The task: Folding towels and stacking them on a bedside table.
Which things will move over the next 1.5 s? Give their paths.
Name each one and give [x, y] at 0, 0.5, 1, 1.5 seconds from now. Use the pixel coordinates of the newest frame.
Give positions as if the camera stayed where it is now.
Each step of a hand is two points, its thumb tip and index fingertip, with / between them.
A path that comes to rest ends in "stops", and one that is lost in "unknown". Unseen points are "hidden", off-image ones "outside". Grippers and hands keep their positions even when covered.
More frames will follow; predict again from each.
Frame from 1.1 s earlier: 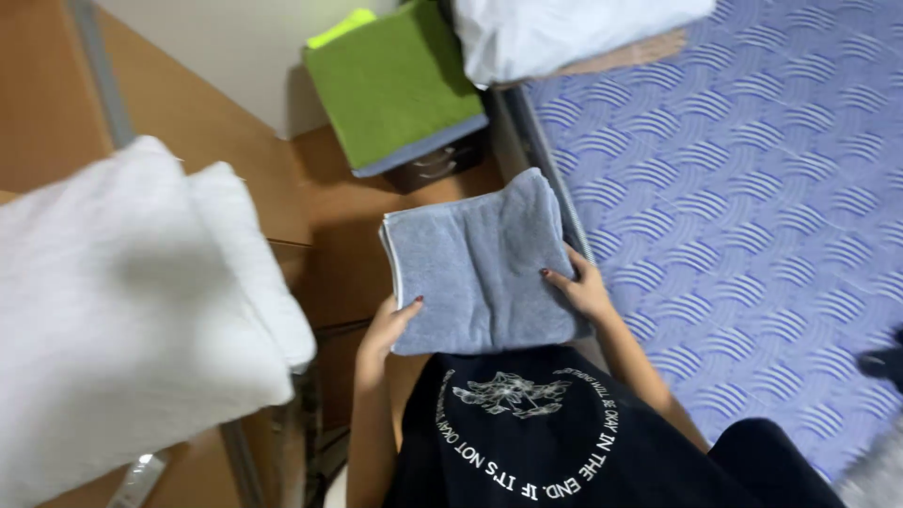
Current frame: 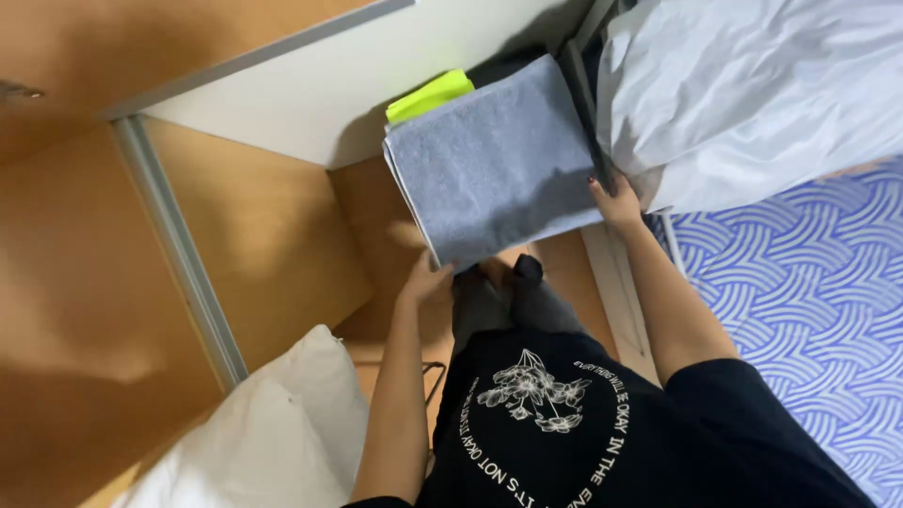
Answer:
folded blue-gray towel: [494, 167] [501, 95] [531, 134] [531, 134]
left hand: [450, 260]/[440, 246] [494, 234]/[469, 180] [487, 292]/[481, 249] [573, 336]/[626, 296]
right hand: [590, 183]/[607, 170] [516, 205]/[535, 168] [562, 274]/[583, 245] [539, 412]/[547, 423]

